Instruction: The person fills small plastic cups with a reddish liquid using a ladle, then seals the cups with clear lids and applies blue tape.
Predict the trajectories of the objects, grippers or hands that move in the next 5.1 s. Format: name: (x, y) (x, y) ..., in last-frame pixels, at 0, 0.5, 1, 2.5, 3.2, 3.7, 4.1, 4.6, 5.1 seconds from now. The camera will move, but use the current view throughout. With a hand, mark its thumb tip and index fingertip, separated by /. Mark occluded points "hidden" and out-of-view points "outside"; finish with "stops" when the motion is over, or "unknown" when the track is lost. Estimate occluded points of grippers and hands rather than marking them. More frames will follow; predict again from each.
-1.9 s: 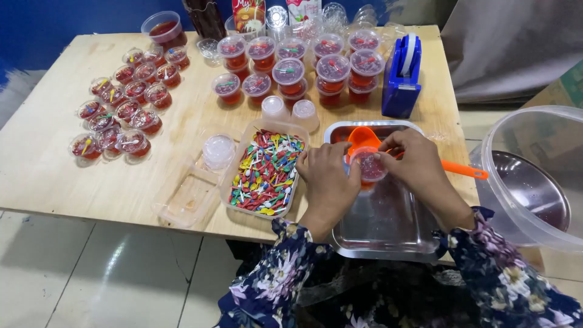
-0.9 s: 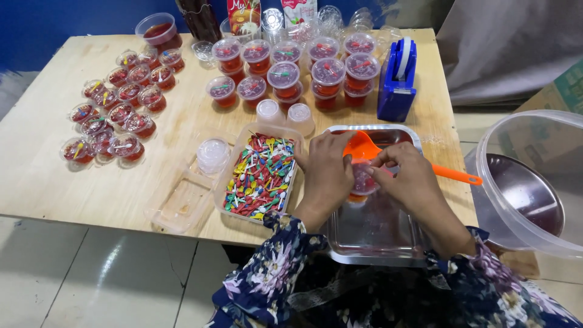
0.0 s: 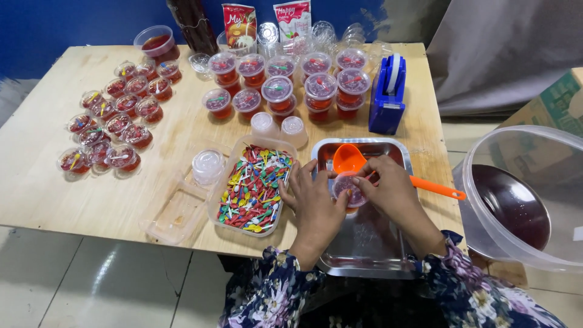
lidded plastic cup of red liquid: (350, 192) (349, 192) (353, 195) (354, 197) (355, 197) (358, 195) (360, 194) (358, 194) (364, 193)
left hand: (345, 195)/(334, 178) (344, 193)/(335, 179) (347, 193)/(343, 178) (346, 190)/(331, 161) (355, 200)/(336, 167) (348, 189)/(336, 159) (350, 184)/(335, 155) (351, 196)/(335, 163) (352, 187)/(340, 157)
right hand: (358, 181)/(360, 178) (358, 183)/(360, 181) (361, 190)/(364, 188) (362, 189)/(366, 189) (359, 185)/(361, 181) (364, 188)/(369, 187) (367, 185)/(372, 183) (364, 187)/(368, 185) (368, 193)/(376, 193)

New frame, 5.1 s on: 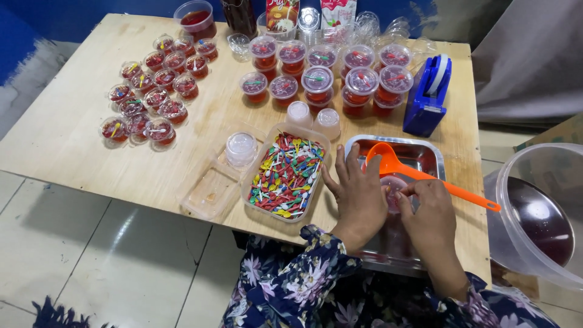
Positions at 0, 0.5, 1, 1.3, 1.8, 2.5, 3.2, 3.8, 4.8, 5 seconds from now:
small red plastic spoon: hidden hidden hidden hidden hidden hidden (319, 171) (394, 185) hidden hidden
left hand: (385, 189)/(377, 158) (387, 200)/(376, 168) (379, 186)/(371, 154) (383, 184)/(375, 152) (353, 175)/(347, 151) (291, 176)/(291, 172) (314, 170)/(314, 167) (387, 193)/(389, 184) (436, 90)/(437, 95) (432, 92)/(428, 93)
right hand: (397, 195)/(405, 196) (399, 188)/(403, 184) (397, 189)/(401, 187) (396, 190)/(403, 190) (391, 182)/(393, 177) (300, 173)/(299, 168) (332, 173)/(328, 167) (405, 191)/(399, 184) (461, 98)/(459, 103) (441, 97)/(444, 96)

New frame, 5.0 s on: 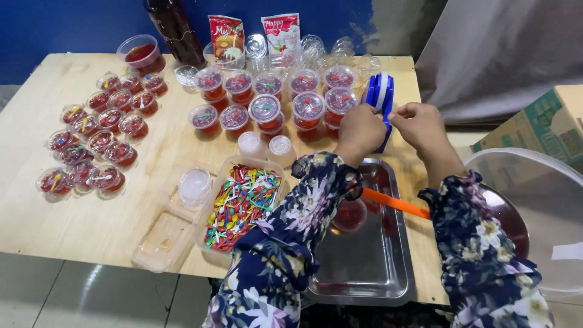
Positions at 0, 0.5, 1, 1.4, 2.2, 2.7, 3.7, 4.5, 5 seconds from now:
lidded plastic cup of red liquid: (349, 215) (349, 215) (349, 215) (349, 215) (349, 215) (349, 215) (349, 215) (347, 205) (347, 201)
strip of clear tape: hidden hidden hidden (380, 121) (377, 124) (376, 124) (360, 157) (348, 193) (344, 196)
left hand: (379, 114)/(377, 114) (376, 121)/(370, 122) (369, 116)/(373, 120) (369, 121)/(369, 124) (368, 126)/(370, 132) (369, 127)/(370, 130) (351, 165)/(351, 162) (341, 203)/(340, 199) (331, 211)/(339, 203)
right hand: (389, 118)/(392, 116) (379, 124)/(382, 122) (379, 122)/(384, 124) (379, 126)/(382, 127) (379, 130)/(379, 128) (382, 129)/(379, 126) (371, 162)/(372, 158) (356, 194)/(355, 191) (351, 194)/(351, 190)

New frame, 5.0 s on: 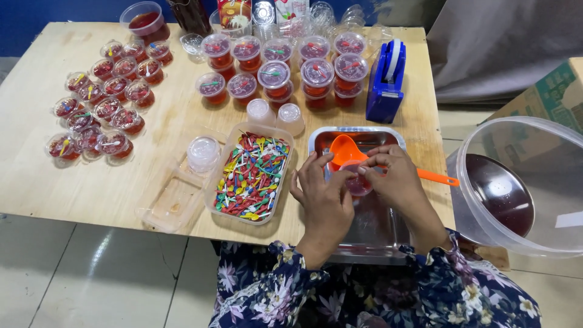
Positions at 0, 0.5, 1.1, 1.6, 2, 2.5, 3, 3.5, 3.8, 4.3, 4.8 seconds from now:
lidded plastic cup of red liquid: (357, 179) (356, 180) (354, 180) (356, 179) (357, 181) (356, 179) (357, 179) (359, 180) (357, 179) (363, 180) (312, 125)
small red plastic spoon: hidden hidden hidden hidden hidden (356, 176) (357, 177) (358, 178) (356, 176) (361, 176) (307, 121)
left hand: (343, 188)/(352, 179) (355, 195)/(357, 186) (353, 193)/(356, 184) (348, 183)/(360, 174) (350, 187)/(358, 176) (357, 197)/(361, 186) (354, 192)/(357, 174) (345, 191)/(349, 166) (346, 192)/(338, 165) (351, 180)/(348, 164) (270, 127)/(285, 110)
right hand: (363, 172)/(362, 168) (360, 171)/(360, 167) (364, 165)/(366, 158) (366, 180)/(369, 175) (368, 179)/(371, 175) (364, 170)/(369, 167) (365, 181)/(369, 177) (372, 178)/(373, 168) (371, 177)/(370, 165) (379, 174)/(379, 163) (325, 118)/(324, 101)

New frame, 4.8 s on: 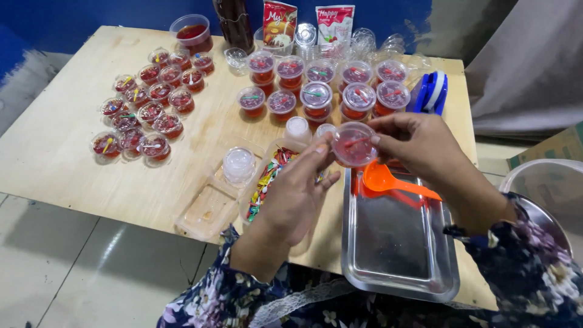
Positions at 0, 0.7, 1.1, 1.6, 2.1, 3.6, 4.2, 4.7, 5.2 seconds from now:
lidded plastic cup of red liquid: (354, 146) (268, 85) (273, 93) stops
small red plastic spoon: (354, 142) (265, 80) (270, 87) (271, 88) stops
left hand: (324, 147)/(333, 130) (245, 67)/(256, 67) (249, 68)/(256, 75) (255, 69)/(259, 78) (248, 85)/(253, 82) (317, 108)/(318, 109) (321, 112)/(316, 109) (327, 111)/(315, 108) (326, 108)/(311, 106)
right hand: (371, 140)/(369, 124) (281, 78)/(271, 73) (282, 84)/(275, 79) (283, 81)/(282, 79) (297, 70)/(286, 69) (340, 120)/(334, 113) (338, 118)/(336, 112) (332, 120)/(330, 114) (327, 120)/(329, 115)

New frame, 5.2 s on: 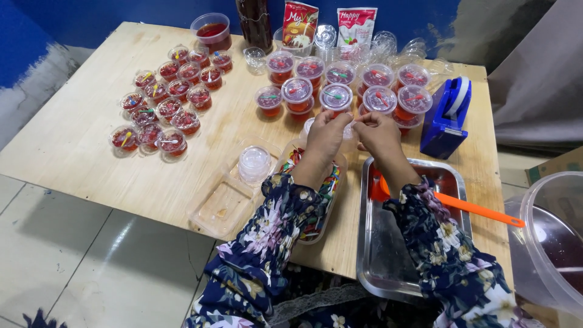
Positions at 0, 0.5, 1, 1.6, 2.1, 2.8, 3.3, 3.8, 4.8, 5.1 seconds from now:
empty clear plastic cup: (350, 130) (350, 131) (353, 127) (410, 181) (414, 225) (411, 229) (408, 224) (408, 201) stops
orange plastic ladle: (443, 199) (443, 199) (443, 199) (443, 199) (443, 199) (449, 197) (478, 189) outside (568, 236) (566, 245)
left hand: (355, 115)/(337, 111) (355, 112)/(335, 109) (354, 113)/(342, 106) (403, 172)/(393, 156) (414, 243)/(405, 232) (412, 250)/(406, 206) (412, 245)/(397, 203) (412, 225)/(402, 183) (409, 224)/(401, 182) (407, 223)/(399, 185)
right hand: (352, 126)/(354, 121) (353, 126)/(355, 122) (359, 118)/(362, 113) (415, 195)/(437, 157) (467, 239)/(468, 227) (485, 215)/(487, 211) (526, 190)/(529, 192) outside outside (578, 237)/(575, 237)

